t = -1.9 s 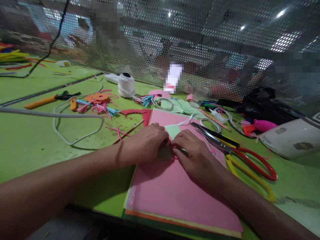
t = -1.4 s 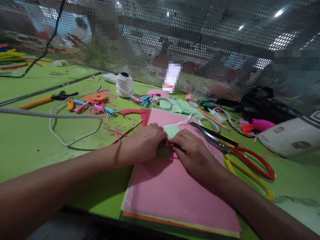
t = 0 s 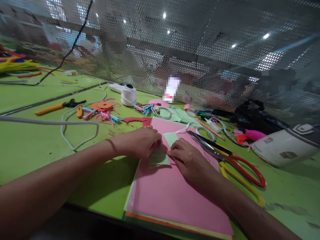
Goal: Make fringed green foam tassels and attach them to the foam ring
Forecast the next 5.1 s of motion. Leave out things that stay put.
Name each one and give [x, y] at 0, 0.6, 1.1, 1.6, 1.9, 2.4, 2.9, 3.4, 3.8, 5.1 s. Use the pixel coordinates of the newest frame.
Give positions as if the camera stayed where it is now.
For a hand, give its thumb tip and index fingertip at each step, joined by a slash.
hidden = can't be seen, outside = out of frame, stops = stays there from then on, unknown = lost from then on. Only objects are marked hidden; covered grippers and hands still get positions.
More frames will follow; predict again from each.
thin pink foam strip: [165, 149] [161, 146] [158, 150] [167, 150] [167, 151] [167, 151] [166, 150] [167, 149] hidden hidden
left hand: [149, 147]/[155, 148] [152, 139]/[153, 142] [139, 146]/[137, 150] [159, 143]/[156, 148] [159, 146]/[157, 150] [155, 150]/[157, 152] [156, 147]/[158, 152] [156, 149]/[161, 153] [155, 152]/[161, 153] [159, 153]/[159, 157]
right hand: [173, 156]/[170, 162] [173, 156]/[171, 164] [174, 156]/[171, 164] [174, 157]/[173, 164] [172, 157]/[172, 165] [172, 157]/[174, 164] [174, 157]/[170, 162] [173, 152]/[168, 155] [171, 152]/[167, 158] [173, 157]/[172, 164]

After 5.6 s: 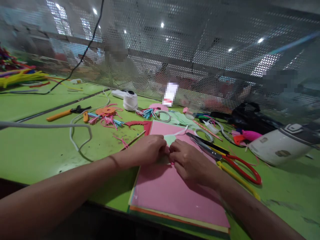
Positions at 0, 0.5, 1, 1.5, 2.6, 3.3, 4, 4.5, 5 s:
left hand: [163, 150]/[163, 153] [160, 149]/[160, 152] [162, 151]/[160, 154] [162, 152]/[160, 156] [165, 152]/[161, 156] [166, 157]/[160, 161] [165, 159]/[161, 160] [162, 154]/[159, 155] [161, 154]/[159, 154]
right hand: [174, 160]/[174, 166] [173, 149]/[169, 153] [172, 152]/[171, 156] [171, 152]/[170, 157] [169, 156]/[169, 161] [174, 165]/[172, 169] [173, 155]/[168, 158] stops

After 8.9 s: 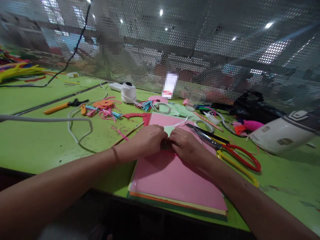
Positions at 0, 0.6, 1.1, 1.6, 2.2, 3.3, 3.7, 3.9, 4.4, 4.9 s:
green foam ring: hidden [187, 159] [187, 161] hidden hidden hidden [180, 147] [180, 148] [180, 153] [180, 157]
right hand: [171, 143]/[168, 146] [174, 142]/[167, 145] [173, 143]/[171, 146] [173, 143]/[169, 146] [173, 150]/[172, 156] [171, 143]/[169, 146] [171, 144]/[169, 149] [172, 143]/[167, 147] stops

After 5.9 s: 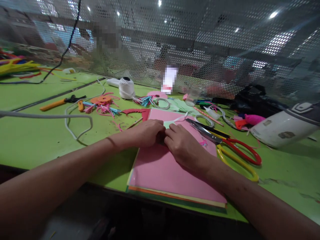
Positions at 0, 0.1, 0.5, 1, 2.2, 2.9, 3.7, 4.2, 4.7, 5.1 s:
left hand: [157, 135]/[158, 139] [157, 135]/[158, 140] [159, 136]/[159, 141] [161, 137]/[160, 140] [159, 136]/[159, 140] [162, 137]/[160, 142] [162, 137]/[161, 139] [166, 142]/[164, 143] [163, 139]/[160, 142] [164, 141]/[159, 139]
right hand: [167, 141]/[166, 146] [168, 141]/[166, 146] [169, 143]/[164, 146] [171, 145]/[165, 151] [167, 145]/[167, 152] [168, 149]/[172, 158] [167, 152]/[168, 160] [170, 155]/[168, 160] stops

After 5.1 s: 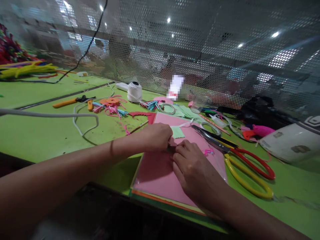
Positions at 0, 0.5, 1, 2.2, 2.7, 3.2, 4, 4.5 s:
fringed green foam piece: hidden hidden hidden hidden hidden hidden [171, 148] [164, 146]
green foam ring: hidden [194, 148] [187, 155] hidden [186, 148] [187, 153] [187, 161] [186, 160]
right hand: [173, 160]/[174, 167] [175, 163]/[173, 167] [183, 141]/[179, 145] [176, 145]/[175, 151] [178, 145]/[175, 152] [176, 154]/[177, 160] [182, 146]/[175, 151] [176, 144]/[176, 151]

